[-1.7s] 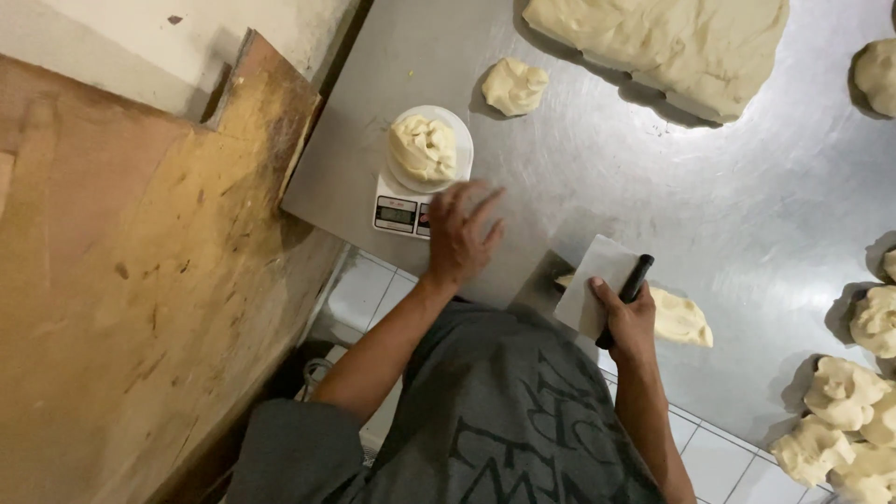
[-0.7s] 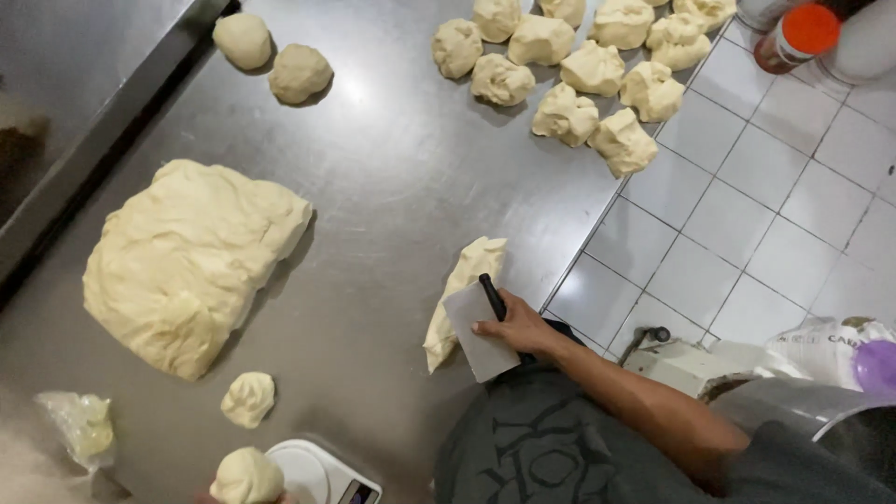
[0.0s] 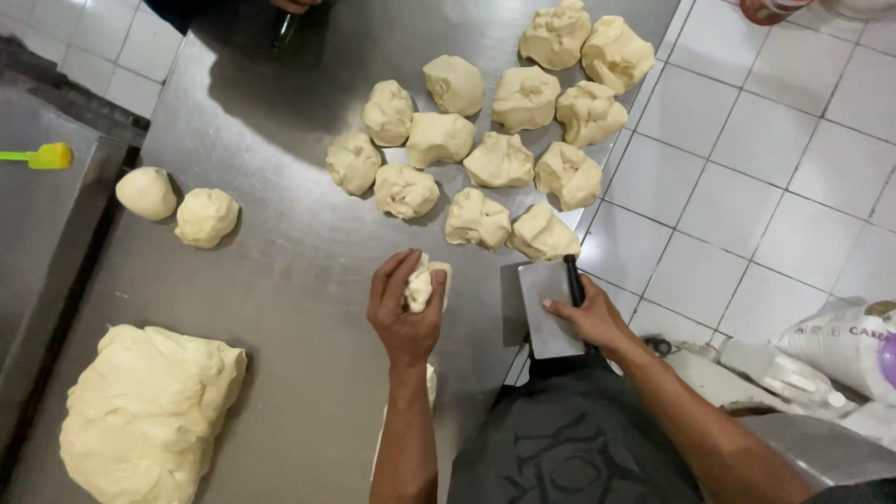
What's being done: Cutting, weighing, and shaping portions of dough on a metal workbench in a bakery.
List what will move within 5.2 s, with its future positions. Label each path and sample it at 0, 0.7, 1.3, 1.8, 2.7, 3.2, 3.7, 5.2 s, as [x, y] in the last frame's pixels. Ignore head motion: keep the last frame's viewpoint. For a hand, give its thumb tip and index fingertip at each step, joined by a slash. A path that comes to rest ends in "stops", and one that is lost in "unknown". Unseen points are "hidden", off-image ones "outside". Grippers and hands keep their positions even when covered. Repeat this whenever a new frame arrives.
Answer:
dough scraper with black handle: [553, 307] [478, 297] [422, 356] [402, 371] [420, 384] [423, 327] [422, 326] [354, 426]
lumpy dough portion: [426, 284] [410, 252] stops
short dough strip: [428, 385] [426, 371] [442, 363] [447, 353] [464, 251] stops
round dough ball: hidden hidden hidden hidden [382, 463] outside outside outside
left hand: [438, 274]/[410, 254] [418, 366]/[373, 361] [443, 420]/[378, 416] [437, 420]/[379, 410] [408, 459]/[363, 436] outside outside [340, 502]/[318, 497]
right hand: [544, 305]/[556, 283] [468, 301]/[472, 270] [427, 364]/[420, 337] [413, 379]/[407, 354] [403, 397]/[409, 377] [412, 329]/[412, 307] [404, 325]/[407, 311] [364, 440]/[361, 420]

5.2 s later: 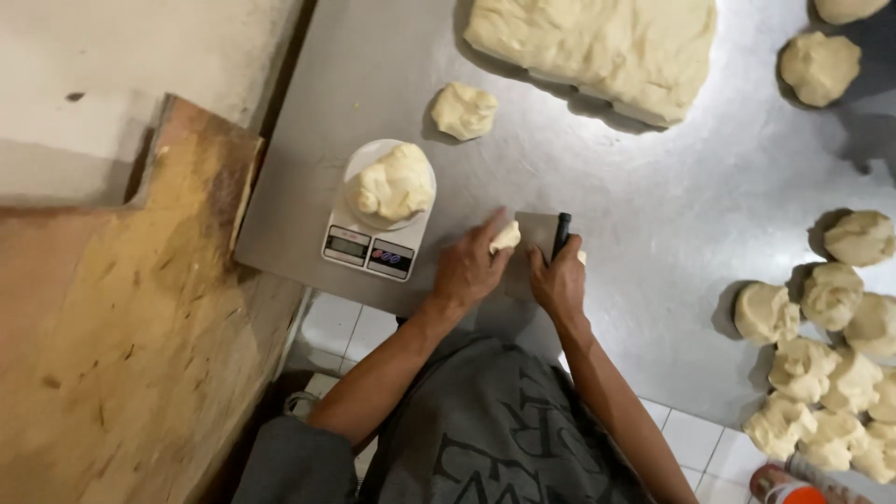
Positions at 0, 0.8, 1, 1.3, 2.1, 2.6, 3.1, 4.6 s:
dough scraper with black handle: [550, 238] [583, 266] [585, 273] [587, 269] [538, 245] [532, 269] [556, 270] [543, 270]
short dough strip: [581, 258] [550, 247] [549, 246] [540, 247] [575, 258] [552, 245] [531, 233] [520, 238]
left hand: [506, 247]/[500, 215] [533, 274]/[540, 243] [548, 285]/[542, 255] [539, 285]/[533, 258] [509, 274]/[510, 254] [431, 225]/[432, 197] [525, 255]/[521, 246] [506, 260]/[507, 243]
right hand: [532, 249]/[559, 246] [586, 256]/[586, 252] [589, 262]/[595, 256] [580, 264]/[606, 259] [529, 262]/[556, 250] [525, 261]/[550, 255] [553, 263]/[566, 250] [535, 263]/[546, 249]

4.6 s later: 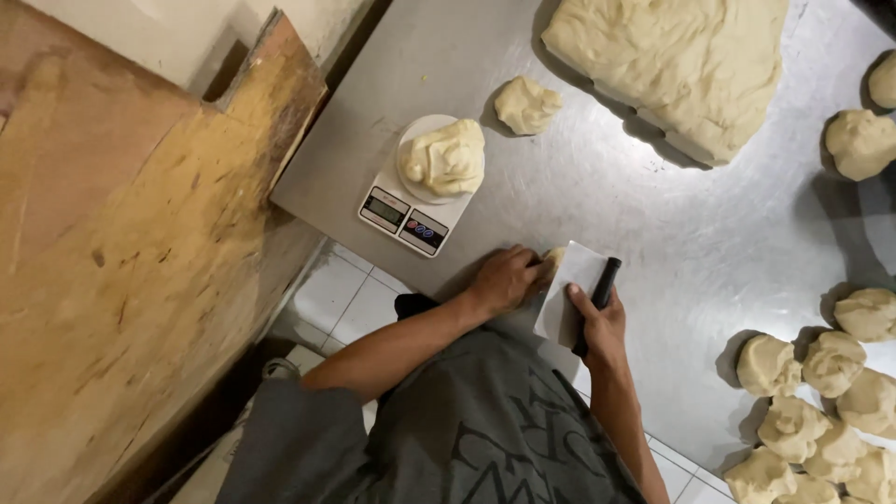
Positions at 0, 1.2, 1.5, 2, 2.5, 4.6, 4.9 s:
dough scraper with black handle: [577, 294] [570, 289] [583, 296] [598, 323] [646, 343] stops
short dough strip: [553, 262] [548, 260] [557, 258] [556, 281] stops
round dough ball: [444, 157] [444, 157] [444, 157] [455, 149] [462, 149] [594, 299] [610, 322]
left hand: [543, 276]/[547, 261] [544, 269]/[544, 263] [542, 269]/[541, 257] [472, 186]/[461, 126] [452, 129]/[462, 144] [554, 336]/[560, 279] [654, 364]/[681, 300]
right hand: [570, 285]/[580, 275] [558, 282]/[585, 288] [578, 287]/[593, 285] [603, 314]/[622, 322] [602, 291]/[642, 276] [685, 321]/[665, 292] [672, 327]/[674, 303]

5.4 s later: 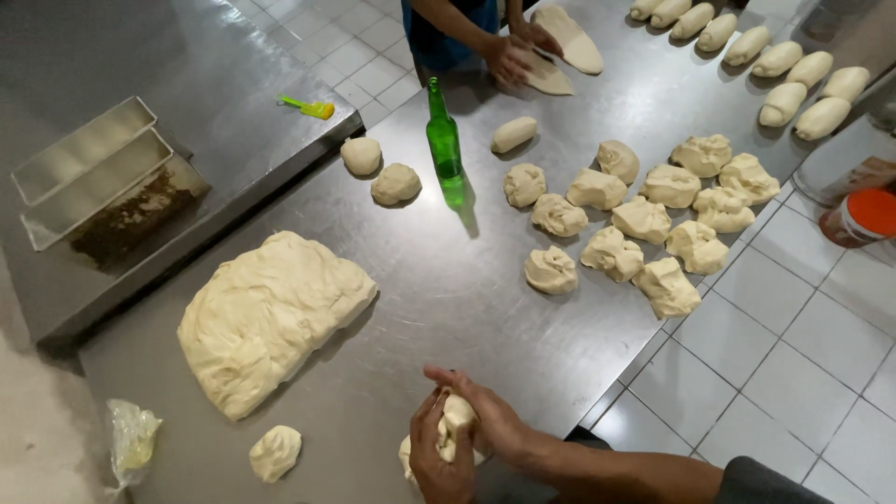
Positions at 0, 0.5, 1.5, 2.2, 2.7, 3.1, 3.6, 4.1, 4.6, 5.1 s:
dough scraper with black handle: [465, 410] [465, 410] [465, 410] [475, 407] [437, 400] [324, 314] [253, 240] [253, 233] [296, 260] [309, 238]
short dough strip: [407, 455] [407, 455] [407, 455] [434, 458] [419, 472] stops
round dough ball: [456, 426] [458, 400] [415, 231] [423, 220] stops
left hand: [468, 425]/[438, 394] [432, 381]/[427, 367] [436, 413]/[409, 407] [447, 457]/[424, 439] [427, 493]/[375, 466] [308, 418]/[273, 404] [296, 276]/[277, 255] [281, 276]/[267, 266] [304, 285]/[286, 272] [299, 295]/[282, 281]
right hand: [464, 371]/[430, 378] [498, 383]/[451, 314] [407, 223]/[410, 204] [489, 412]/[489, 385] [456, 380]/[463, 358] [349, 304]/[360, 295] [285, 254]/[290, 235] [282, 252]/[288, 229] [329, 260]/[332, 239] [335, 237]/[337, 220]

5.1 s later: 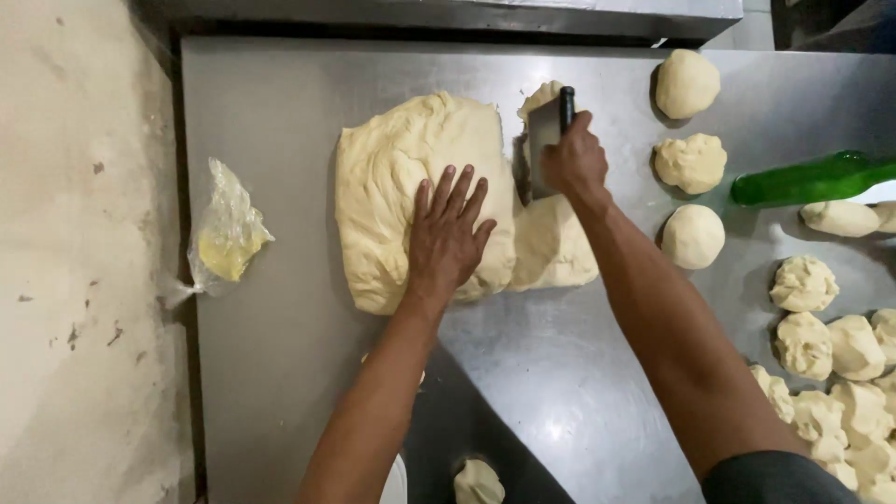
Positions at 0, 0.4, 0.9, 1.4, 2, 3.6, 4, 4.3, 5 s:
dough scraper with black handle: [550, 140] [525, 199] [585, 156] [552, 230] [633, 247] [728, 386] [638, 272] [544, 57] [587, 309]
short dough strip: [477, 483] [477, 483] [477, 483] [477, 483] [477, 470] hidden [455, 440] stops
long thick dough strip: [554, 203] [534, 167] [578, 166] [565, 165] [577, 170] [564, 375] [532, 440] [527, 431] [563, 416]
left hand: [492, 218]/[481, 177] [511, 238]/[499, 194] [507, 245]/[502, 200] [509, 250]/[499, 207] outside/[501, 465] [542, 436]/[502, 380] [469, 491]/[430, 477] [427, 448]/[421, 430] [564, 487]/[525, 426]
right hand: [553, 144]/[576, 125] [530, 216]/[553, 195] [589, 170]/[612, 146] [543, 254]/[563, 243] [617, 241]/[628, 232] [700, 374]/[669, 340] [609, 266]/[614, 252] [522, 63]/[537, 34] [559, 289]/[575, 283]

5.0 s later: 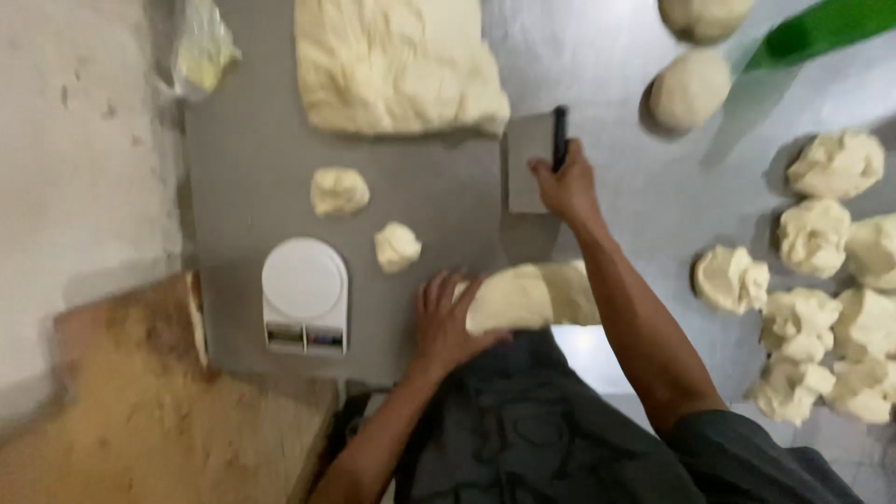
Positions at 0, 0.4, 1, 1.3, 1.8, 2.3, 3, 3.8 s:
dough scraper with black handle: [536, 161] [523, 299] [503, 297] [502, 318] [532, 318] [537, 337] [507, 306] [534, 328]
long thick dough strip: [532, 295] [563, 300] [586, 300] stops
wedge-shaped dough chunk: hidden hidden [481, 314] [350, 298] [312, 284] stops
left hand: [508, 345]/[478, 285] [492, 350]/[482, 300] [481, 355]/[472, 319] [359, 352]/[326, 310] [506, 381]/[485, 343] [493, 347]/[490, 337] [485, 333]/[479, 327] [493, 354]/[480, 338]
right hand: [532, 158]/[555, 158] [526, 316]/[550, 302] [497, 317]/[522, 301] [493, 325]/[519, 302] [527, 317]/[528, 308] [532, 349]/[556, 331] [512, 331]/[531, 315] [520, 333]/[532, 315]

